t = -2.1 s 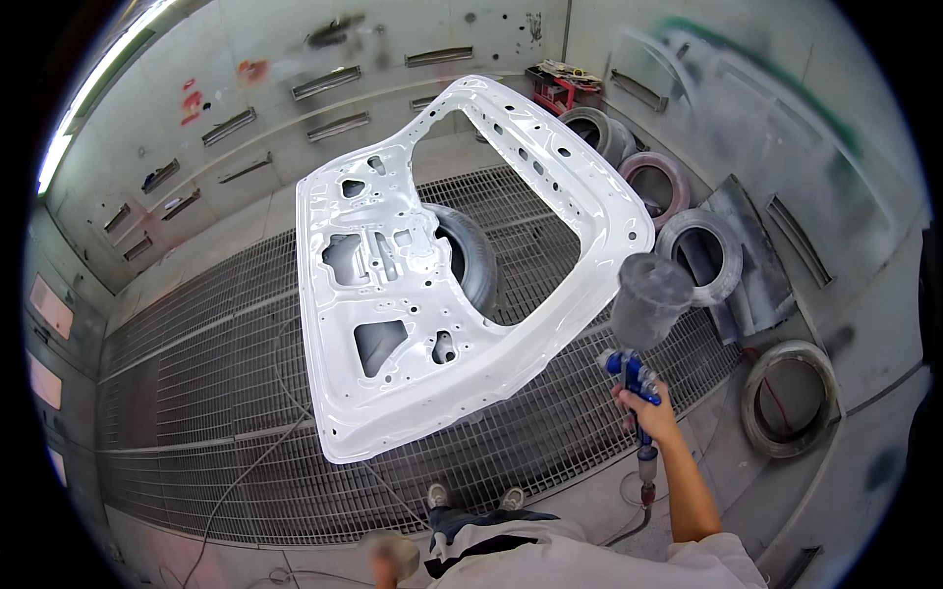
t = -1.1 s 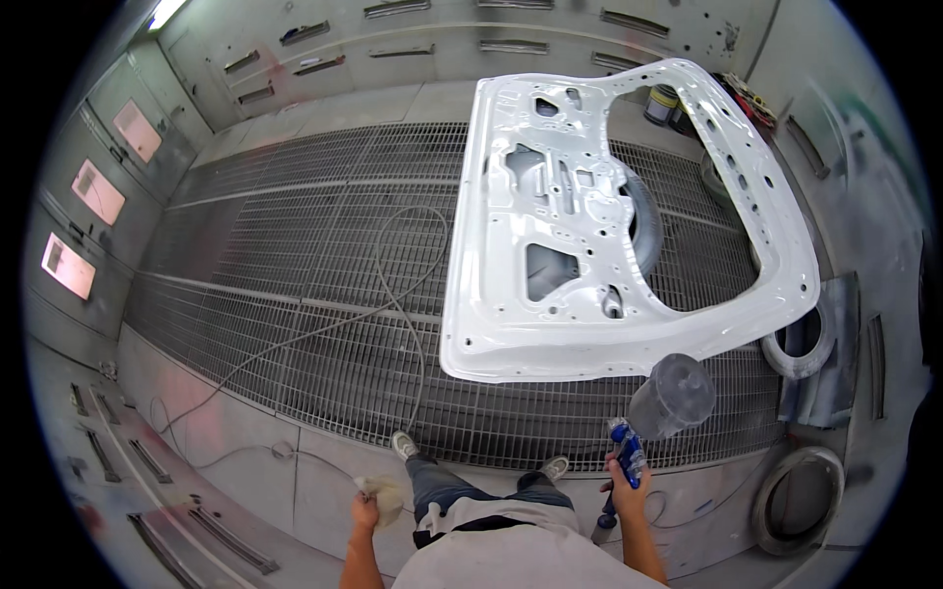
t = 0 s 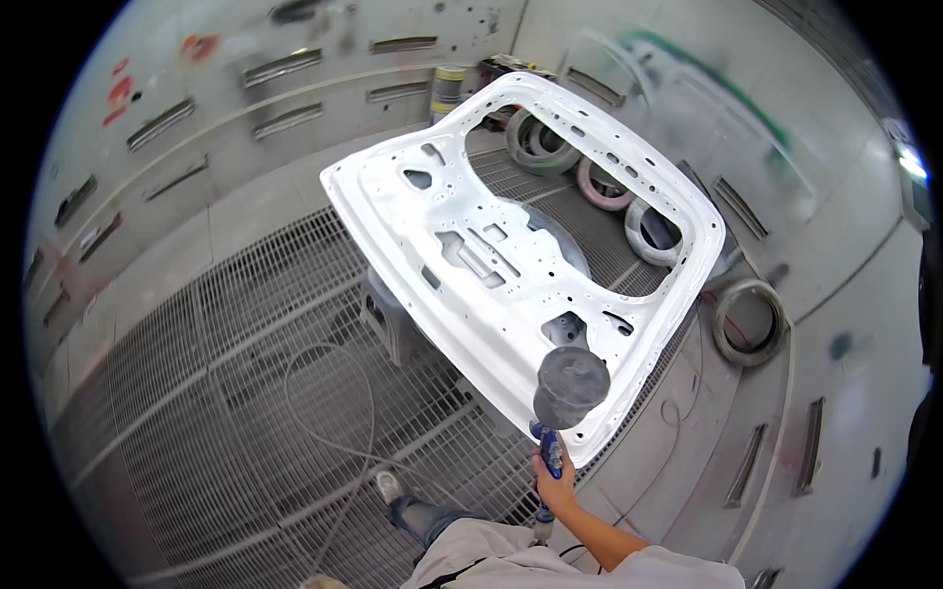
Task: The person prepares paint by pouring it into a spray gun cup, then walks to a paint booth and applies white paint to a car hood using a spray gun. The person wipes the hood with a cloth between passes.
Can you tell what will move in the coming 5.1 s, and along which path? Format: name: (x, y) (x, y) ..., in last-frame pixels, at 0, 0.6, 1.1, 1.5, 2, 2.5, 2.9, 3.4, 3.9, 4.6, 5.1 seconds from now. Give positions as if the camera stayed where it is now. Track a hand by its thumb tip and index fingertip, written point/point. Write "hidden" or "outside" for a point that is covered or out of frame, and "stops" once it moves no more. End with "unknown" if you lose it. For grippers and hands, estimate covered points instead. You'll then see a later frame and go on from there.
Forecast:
blue spray gun with gray paint cup: (553, 434) (436, 347) (326, 260) (312, 208) (321, 166) (321, 149) (343, 129) (418, 98) (441, 85) (472, 76) (464, 52)
beige wiping cloth: (323, 582) (221, 506) (145, 384) (160, 308) (190, 238) (246, 147) (320, 102) (347, 97) (420, 75) (493, 70) (538, 77)
left hand: (315, 575)/(313, 572) (219, 491)/(218, 490) (142, 384)/(143, 386) (155, 313)/(155, 314) (186, 240)/(186, 242) (248, 151)/(249, 151) (320, 106)/(321, 108) (345, 101)/(345, 102) (420, 78)/(419, 79) (493, 68)/(494, 70) (526, 72)/(531, 69)
right hand: (537, 458)/(555, 433) (412, 371)/(428, 362) (308, 274)/(316, 271) (296, 216)/(302, 216) (305, 171)/(311, 174) (310, 149)/(315, 154) (339, 128)/(343, 133) (414, 100)/(415, 104) (440, 88)/(443, 92) (478, 79)/(476, 88) (472, 58)/(468, 61)

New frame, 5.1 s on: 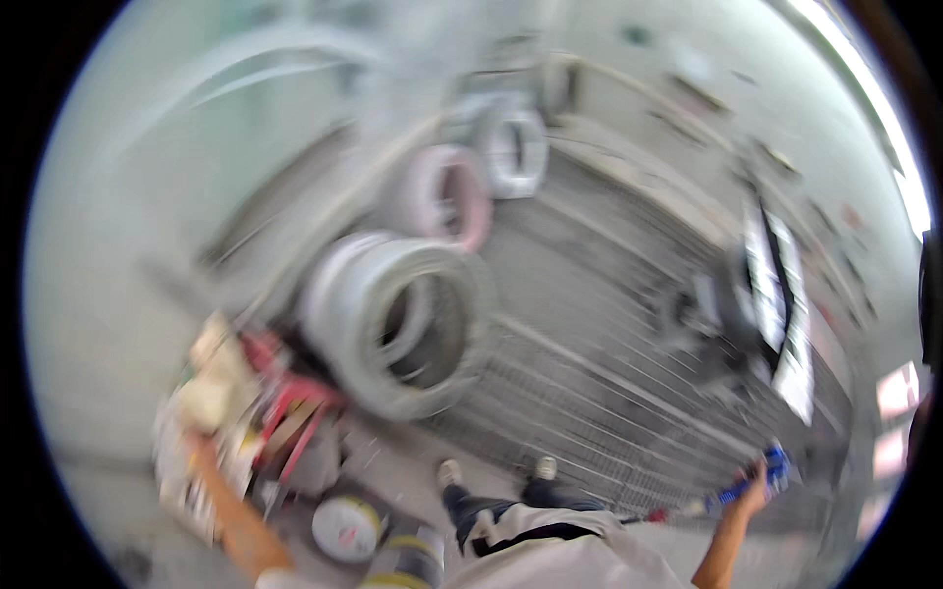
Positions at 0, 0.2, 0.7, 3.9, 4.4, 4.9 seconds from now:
blue spray gun with gray paint cup: (775, 467) (782, 477) (815, 428) (838, 415) stops
left hand: (207, 431)/(191, 418) (251, 414)/(243, 407) (650, 480)/(664, 470) unknown
right hand: (760, 456)/(761, 454) (764, 473)/(768, 468) (806, 427)/(804, 424) (833, 421)/(832, 415) stops

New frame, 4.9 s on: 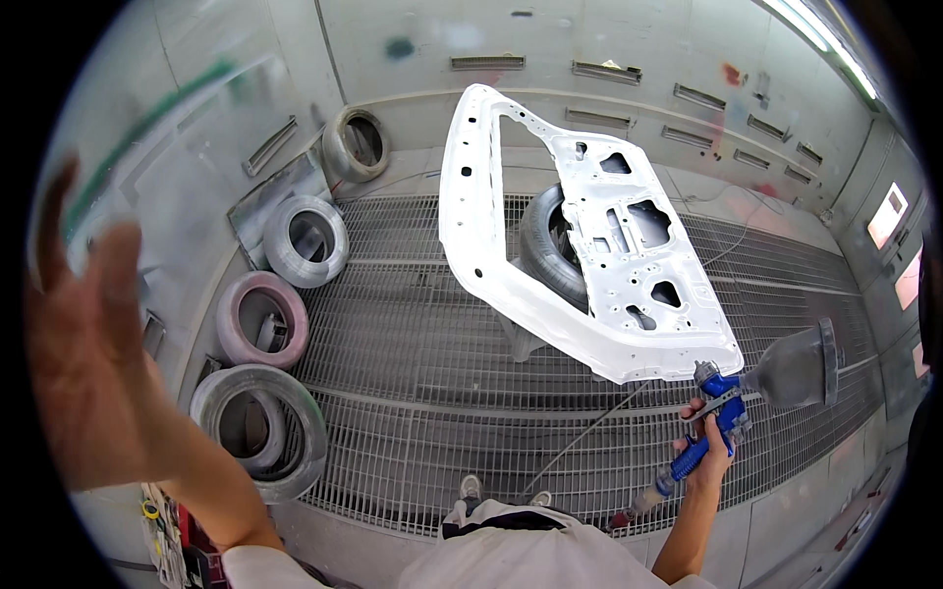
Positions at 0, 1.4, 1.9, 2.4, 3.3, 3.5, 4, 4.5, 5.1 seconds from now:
blue spray gun with gray paint cup: (725, 395) (712, 395) (708, 399) (709, 395) (706, 393) (702, 390) (609, 421) (573, 439) (550, 446)
right hand: (711, 415)/(709, 399) (696, 418)/(697, 401) (691, 422)/(695, 403) (696, 417)/(694, 400) (691, 416)/(692, 397) (688, 414)/(687, 396) (580, 437)/(587, 411) (543, 482)/(545, 466) (549, 514)/(550, 481)

